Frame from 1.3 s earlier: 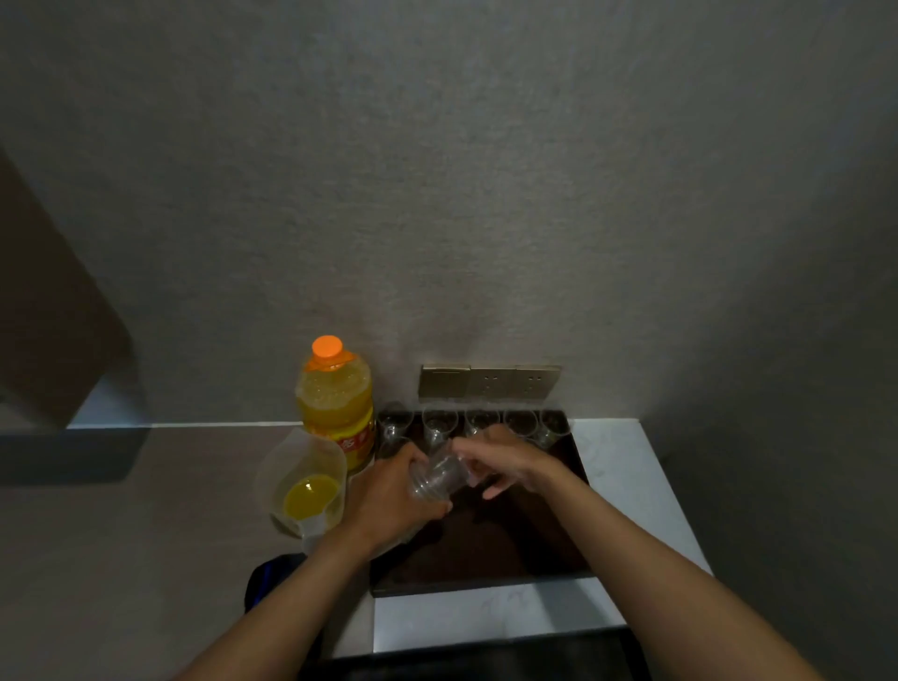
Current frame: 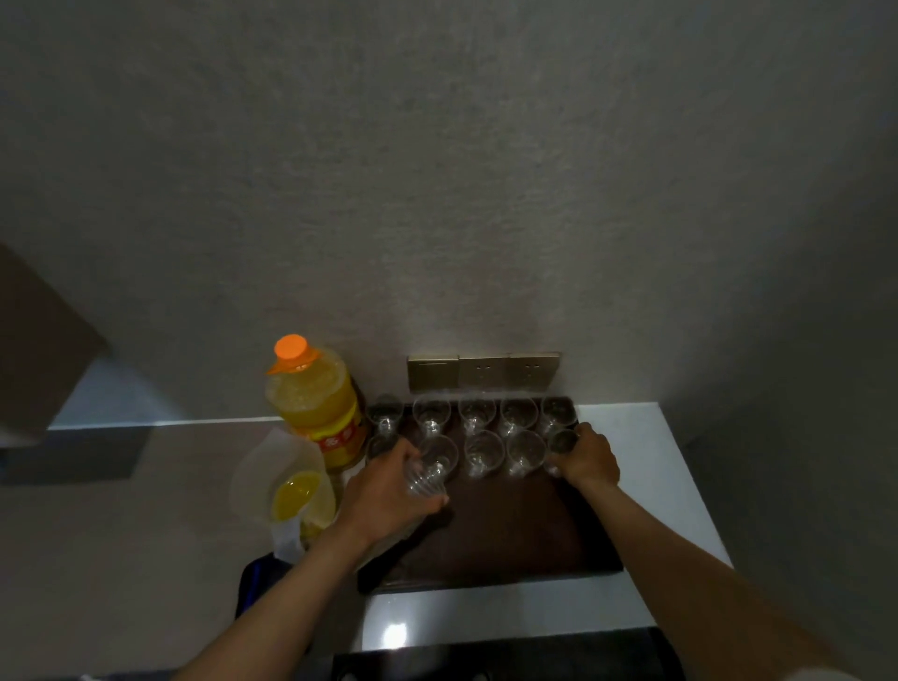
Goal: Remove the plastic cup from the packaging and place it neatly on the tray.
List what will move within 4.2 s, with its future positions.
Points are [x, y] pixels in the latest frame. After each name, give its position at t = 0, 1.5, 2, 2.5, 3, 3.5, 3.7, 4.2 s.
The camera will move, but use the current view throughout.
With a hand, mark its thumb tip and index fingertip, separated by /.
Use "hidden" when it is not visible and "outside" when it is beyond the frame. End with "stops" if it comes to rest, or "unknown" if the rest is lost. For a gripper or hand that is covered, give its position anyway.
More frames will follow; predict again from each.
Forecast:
stack of clear plastic cups: [422, 476] [386, 490] [372, 521] [331, 518] [323, 519] [332, 515] [344, 514] [364, 525]
left hand: [450, 500]/[420, 460] [420, 518]/[390, 455] [407, 542]/[385, 498] [360, 522]/[331, 483] [358, 525]/[328, 483] [368, 530]/[333, 480] [381, 536]/[347, 486] [401, 552]/[378, 495]
right hand: [540, 456]/[564, 444] [384, 467]/[398, 475] [399, 476]/[412, 493] [388, 509]/[412, 477] [367, 528]/[395, 492] [382, 492]/[394, 484] [357, 489]/[360, 513] [378, 500]/[383, 519]

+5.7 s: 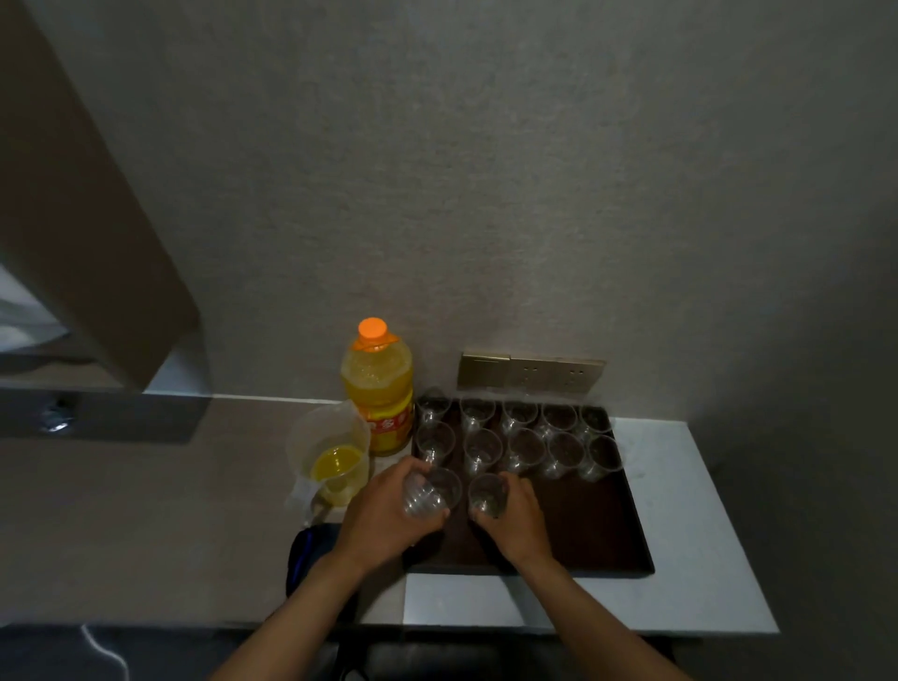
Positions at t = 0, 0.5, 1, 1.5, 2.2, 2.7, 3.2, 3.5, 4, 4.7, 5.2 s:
stack of clear plastic cups: [421, 494] [428, 490] [448, 474] [455, 475] [448, 477] [437, 475] [438, 475] [443, 467] [454, 466] [466, 484] [475, 489]
clear plastic cup: hidden hidden hidden [480, 468] [555, 478] [533, 496] stops
clear plastic cup: hidden hidden hidden hidden hidden hidden hidden hidden hidden [558, 469] [591, 500]
left hand: [454, 518]/[434, 472] [460, 516]/[428, 460] [482, 505]/[448, 459] [491, 510]/[472, 448] [484, 501]/[455, 435] [472, 498]/[443, 436] [472, 498]/[444, 436] [479, 494]/[439, 434] [495, 502]/[463, 441] [503, 515]/[478, 447] [511, 520]/[487, 457]
right hand: [471, 513]/[489, 485] [484, 499]/[513, 475] [462, 449]/[461, 481] [485, 452]/[481, 465] [541, 483]/[565, 470] [514, 513]/[536, 480] [512, 507]/[544, 467] [513, 475]/[533, 456] [455, 451]/[468, 481] [575, 452]/[583, 469] [573, 500]/[598, 498]

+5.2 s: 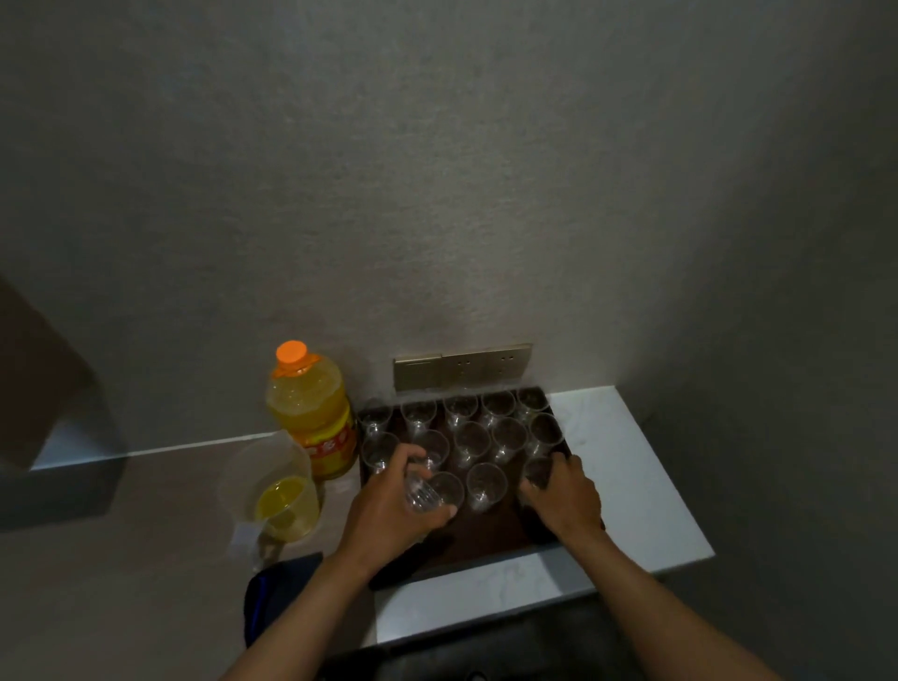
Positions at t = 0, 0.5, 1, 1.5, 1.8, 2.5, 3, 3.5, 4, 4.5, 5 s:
stack of clear plastic cups: [421, 491] [396, 493] [409, 489] [419, 472] [423, 479] [467, 468] [478, 467] [468, 457] [472, 467] [483, 482] [475, 489]
clear plastic cup: hidden hidden hidden hidden hidden [509, 440] [578, 451] [566, 474] stops
left hand: [461, 513]/[428, 458] [435, 511]/[399, 457] [446, 506]/[412, 453] [461, 514]/[427, 450] [457, 511]/[431, 452] [500, 498]/[473, 451] [510, 492]/[484, 448] [499, 481]/[473, 441] [503, 490]/[476, 450] [513, 506]/[488, 466] [509, 516]/[484, 466]
right hand: [520, 480]/[543, 473] [506, 486]/[526, 454] [510, 473]/[539, 448] [412, 483]/[415, 484] [429, 472]/[429, 472] [533, 418]/[527, 432] [559, 460]/[588, 430] [554, 488]/[577, 463] [543, 485]/[572, 453] [553, 469]/[577, 437] [485, 456]/[482, 468]

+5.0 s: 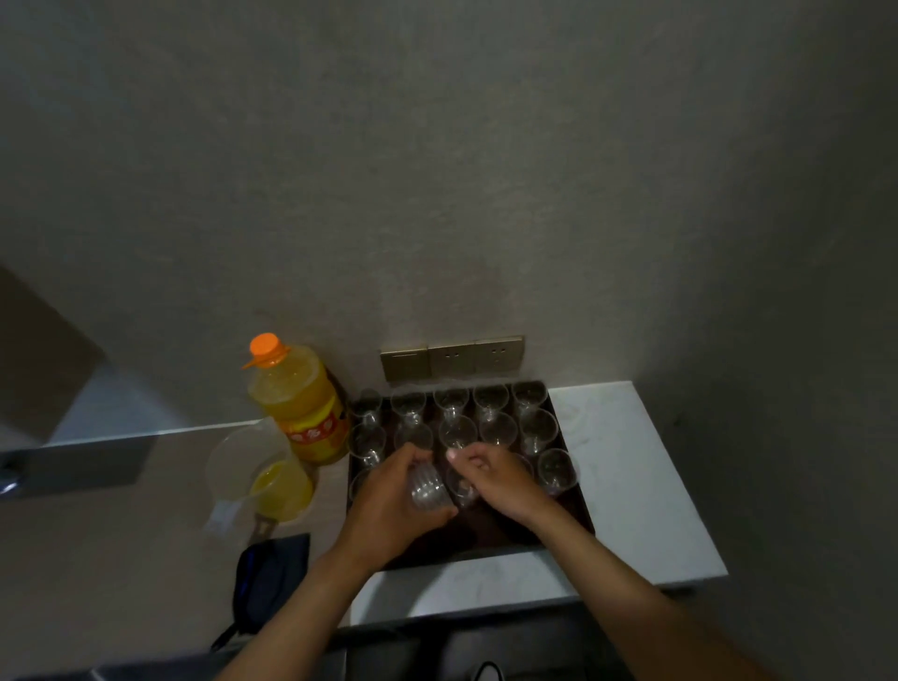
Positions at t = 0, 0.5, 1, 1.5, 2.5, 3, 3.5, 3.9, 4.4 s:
stack of clear plastic cups: [427, 486] [357, 536] [287, 548] [269, 561] [260, 568] [295, 549] [355, 545] [350, 540] [348, 542]
clear plastic cup: hidden hidden hidden hidden hidden hidden hidden [409, 517] [434, 530]
left hand: [459, 515]/[439, 463] [394, 561]/[376, 513] [324, 569]/[302, 517] [304, 579]/[281, 527] [297, 590]/[273, 530] [332, 573]/[311, 511] [393, 574]/[368, 489] [390, 563]/[365, 489] [385, 565]/[361, 493]
right hand: [448, 453]/[449, 464] [363, 509]/[370, 527] [387, 495]/[393, 528] [346, 555]/[377, 515] [351, 538]/[383, 506] [301, 515]/[315, 552] [362, 517]/[374, 537] [432, 483]/[431, 506] [418, 550]/[435, 508]

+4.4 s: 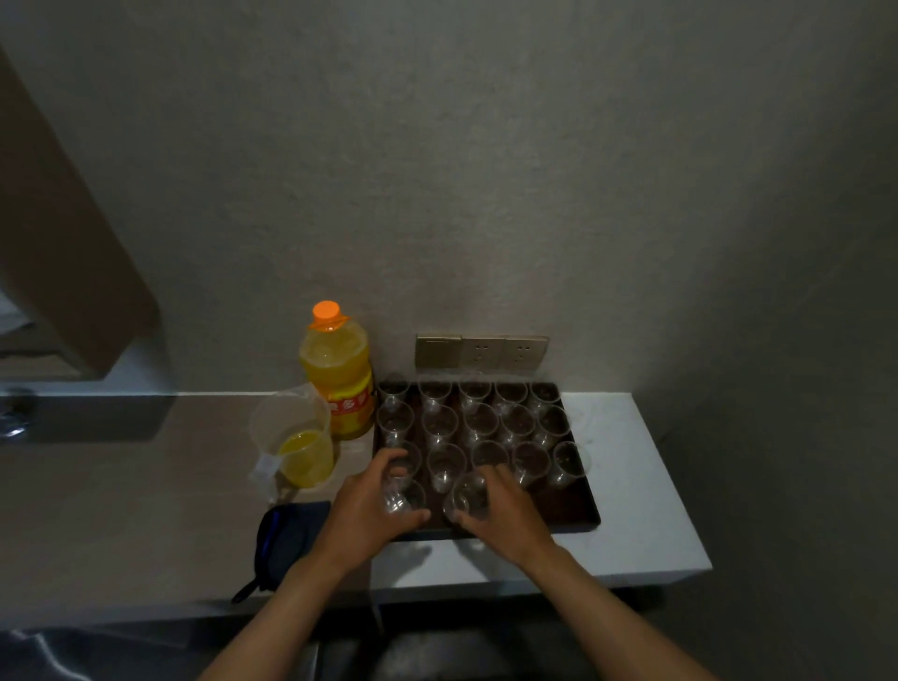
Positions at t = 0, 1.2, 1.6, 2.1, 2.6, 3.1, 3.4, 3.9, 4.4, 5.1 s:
stack of clear plastic cups: [397, 496] [396, 488] [422, 476] [447, 480] [468, 480] [472, 493] [445, 495] [426, 490] [411, 494] [442, 483]
clear plastic cup: hidden hidden hidden hidden hidden hidden [507, 485] [507, 501] [496, 501] hidden
left hand: [432, 518]/[410, 454] [429, 506]/[413, 444] [458, 501]/[441, 436] [484, 517]/[468, 439] [502, 514]/[486, 442] [504, 528]/[488, 463] [476, 527]/[461, 462] [462, 518]/[439, 459] [442, 517]/[420, 459] [473, 511]/[455, 450]
right hand: [452, 514]/[467, 479] [450, 499]/[463, 468] [436, 448]/[426, 479] [446, 469]/[442, 489] [476, 468]/[468, 480] [483, 482]/[476, 491] [528, 468]/[521, 466] [489, 515]/[501, 482] [479, 509]/[489, 474] [465, 464]/[469, 483]

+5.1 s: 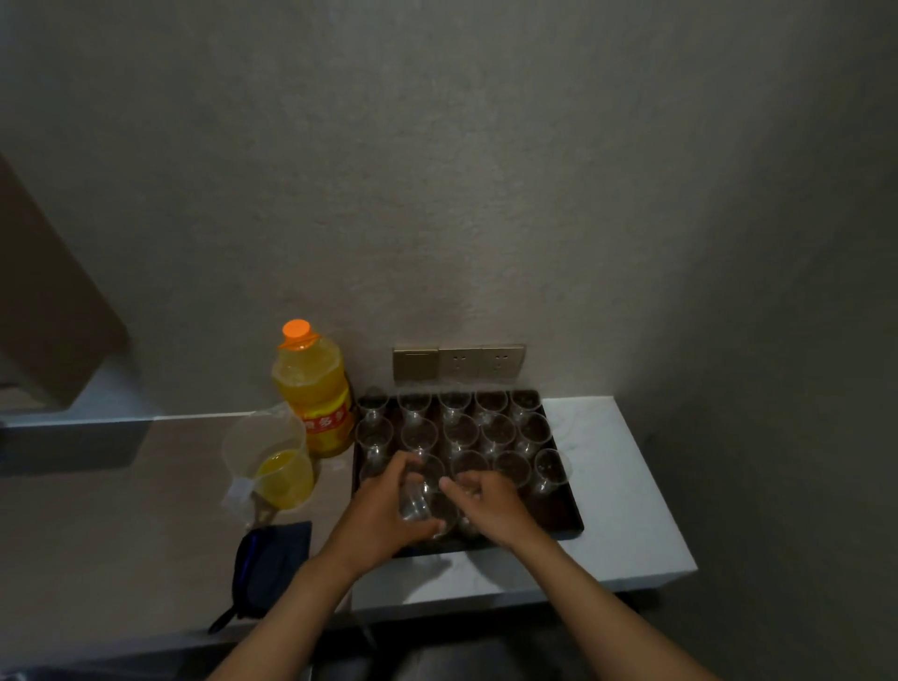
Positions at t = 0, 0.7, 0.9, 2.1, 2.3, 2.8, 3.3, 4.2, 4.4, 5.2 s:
stack of clear plastic cups: [415, 500] [441, 510] [436, 515] [409, 514] [416, 510] hidden hidden hidden hidden hidden
clear plastic cup: hidden [470, 505] [507, 492] [514, 504] stops
clear plastic cup: hidden hidden hidden hidden hidden [461, 493] [545, 491] [564, 503] [564, 501] [555, 502]
left hand: [447, 527]/[428, 466] [474, 545]/[457, 471] [478, 546]/[459, 473] [446, 540]/[428, 478] [451, 536]/[435, 471] [496, 525]/[478, 446] [496, 514]/[498, 485] [480, 511]/[458, 524] [470, 518]/[441, 532] [421, 503]/[396, 524]
right hand: [440, 478]/[445, 497] [480, 479]/[468, 494] [532, 467]/[527, 479] [489, 517]/[512, 487] [493, 516]/[526, 476] [454, 479]/[453, 494] [546, 475]/[558, 475] [544, 515]/[570, 489] [544, 518]/[568, 487] [524, 494]/[563, 453]

